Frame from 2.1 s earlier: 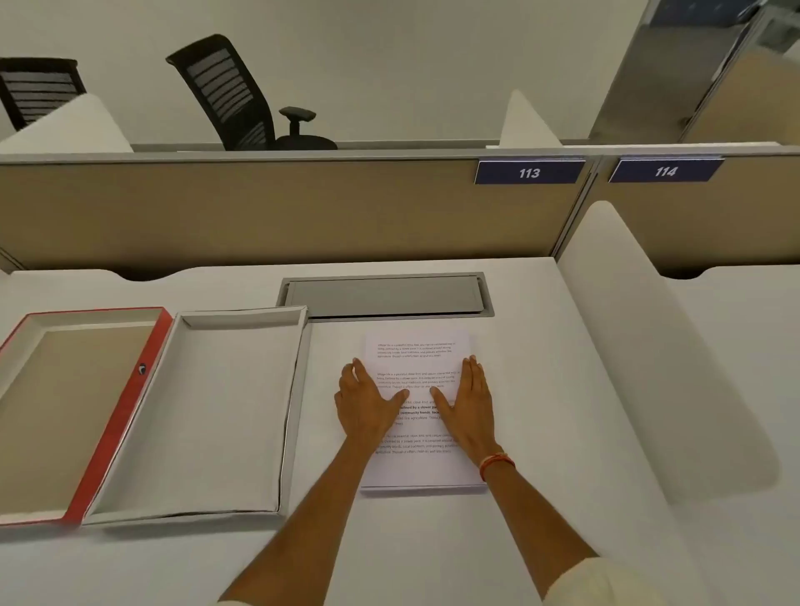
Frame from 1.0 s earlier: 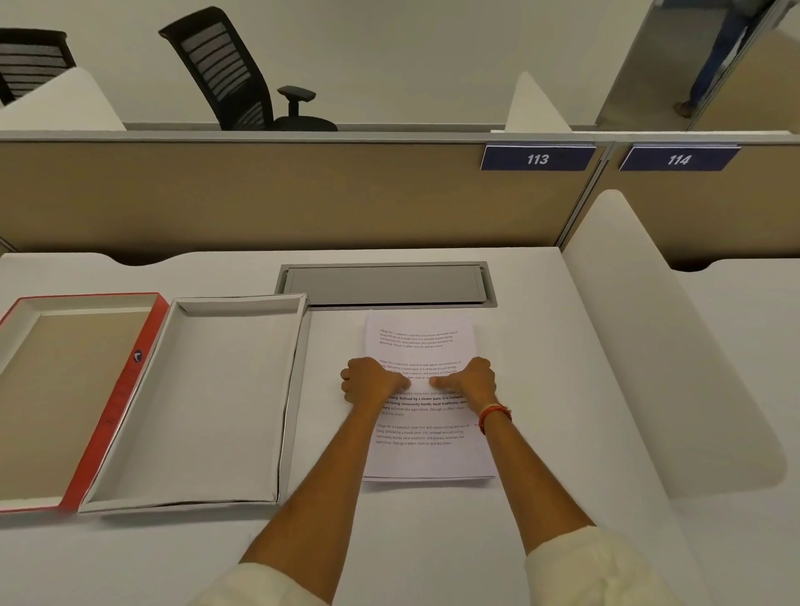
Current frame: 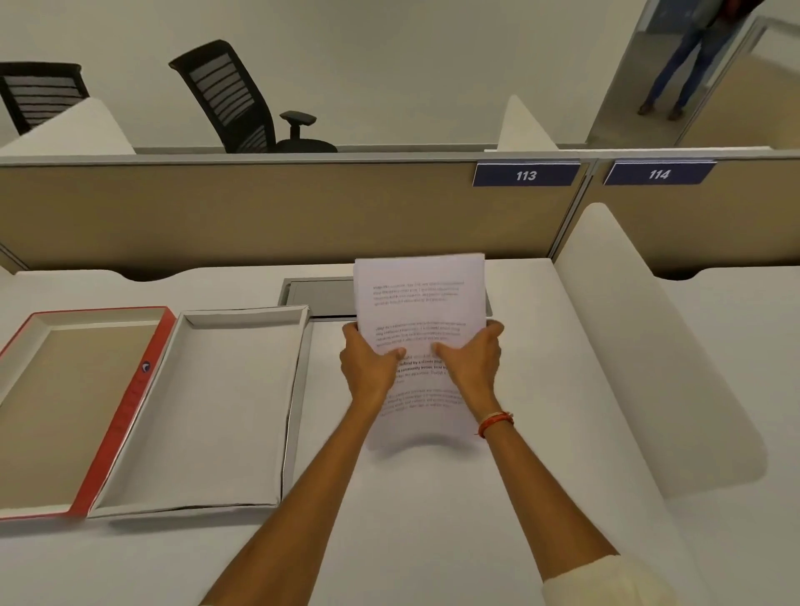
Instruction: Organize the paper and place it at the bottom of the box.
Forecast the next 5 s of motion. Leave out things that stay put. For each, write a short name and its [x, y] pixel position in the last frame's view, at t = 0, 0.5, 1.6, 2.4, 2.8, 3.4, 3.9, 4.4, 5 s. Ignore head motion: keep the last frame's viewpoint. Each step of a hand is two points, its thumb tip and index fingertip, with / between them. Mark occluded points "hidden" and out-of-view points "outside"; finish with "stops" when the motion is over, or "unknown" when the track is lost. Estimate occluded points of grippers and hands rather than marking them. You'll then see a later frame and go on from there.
stack of printed white paper: [421, 356] [432, 359] [429, 371] [422, 363] [411, 368] [324, 382] [226, 388] [197, 390] [202, 395]
left hand: [404, 347]/[368, 329] [410, 355]/[373, 336] [411, 379]/[366, 348] [404, 353]/[361, 327] [391, 357]/[351, 332] [309, 370]/[270, 345] [219, 377]/[185, 353] [191, 384]/[165, 360] [197, 389]/[179, 368]
right hand: [432, 340]/[475, 325] [445, 354]/[497, 338] [436, 372]/[486, 347] [431, 347]/[480, 337] [420, 352]/[464, 339] [334, 367]/[378, 355] [243, 374]/[289, 359] [219, 378]/[260, 362] [229, 391]/[253, 379]

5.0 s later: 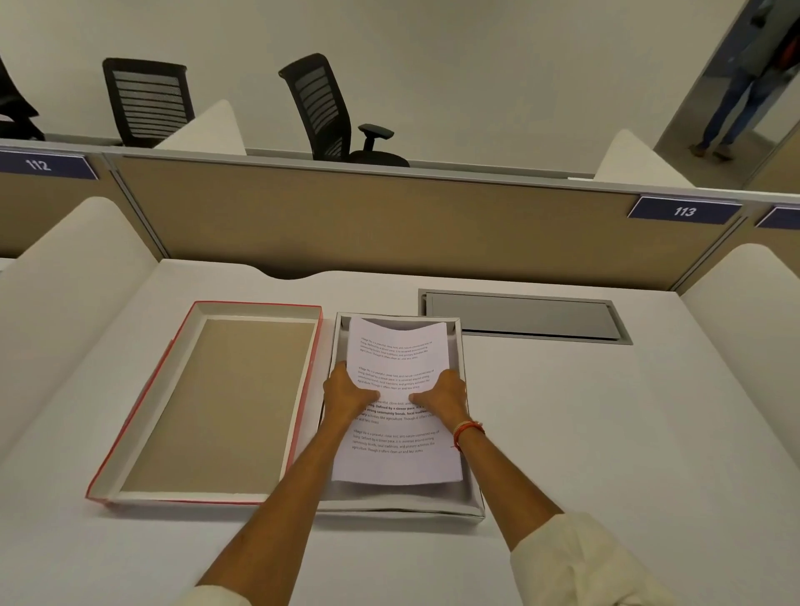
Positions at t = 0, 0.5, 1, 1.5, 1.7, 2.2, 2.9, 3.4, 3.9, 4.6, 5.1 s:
left hand: [380, 393]/[358, 370] [379, 396]/[357, 374] [379, 400]/[356, 377] [380, 398]/[352, 378] [379, 399]/[348, 378] [372, 409]/[346, 395] [375, 408]/[350, 395] [376, 395]/[352, 375] [401, 444]/[397, 438] [403, 463]/[392, 451] [405, 468]/[395, 454]
right hand: [410, 398]/[426, 387] [410, 401]/[430, 387] [413, 408]/[427, 394] [421, 412]/[436, 394] [421, 415]/[438, 390] [426, 413]/[444, 397] [427, 417]/[441, 397] [435, 408]/[446, 394] [434, 339]/[427, 317] [405, 329]/[402, 337] [408, 328]/[398, 337]

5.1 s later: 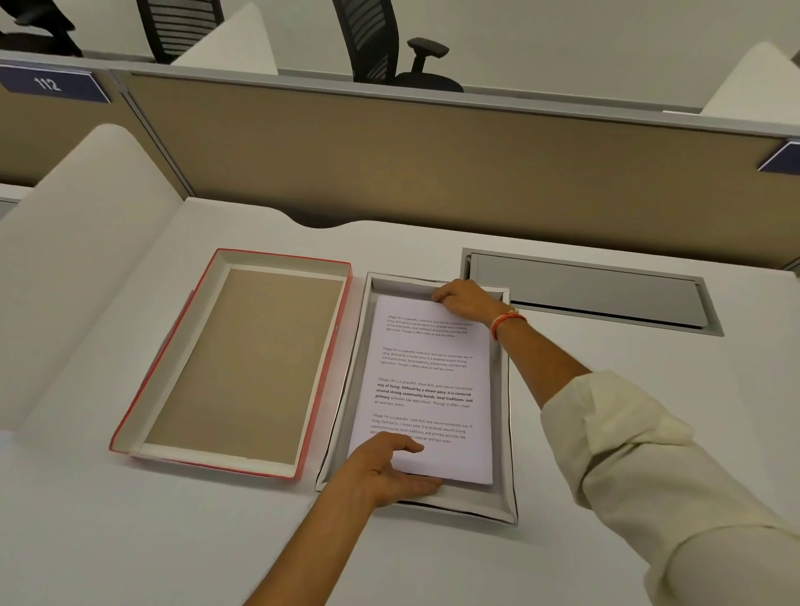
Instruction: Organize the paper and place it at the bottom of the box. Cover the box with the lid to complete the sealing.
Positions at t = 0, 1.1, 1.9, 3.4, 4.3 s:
red cardboard box lid: [246, 361] [246, 361] [246, 361] [225, 353] [271, 346]
left hand: [431, 464]/[422, 443] [421, 459]/[417, 442] [240, 352]/[236, 326] [126, 358]/[127, 352] [188, 313]/[184, 291]
right hand: [447, 298]/[435, 306] [452, 299]/[437, 297] [331, 379]/[333, 343] [186, 280]/[208, 304] [270, 293]/[280, 277]

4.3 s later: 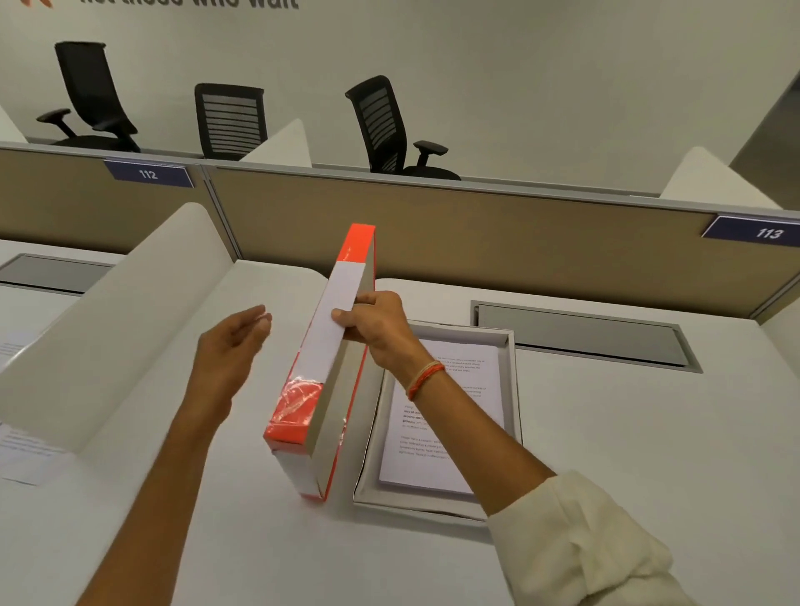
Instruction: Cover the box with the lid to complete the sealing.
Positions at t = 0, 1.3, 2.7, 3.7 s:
red cardboard box lid: [328, 362] [446, 415] stops
left hand: [277, 328]/[268, 316] [383, 397]/[368, 373] [435, 397]/[413, 357] [430, 409]/[406, 376]
right hand: [335, 316]/[339, 306] [532, 402]/[520, 422] [480, 402]/[508, 368] [475, 417]/[504, 385]

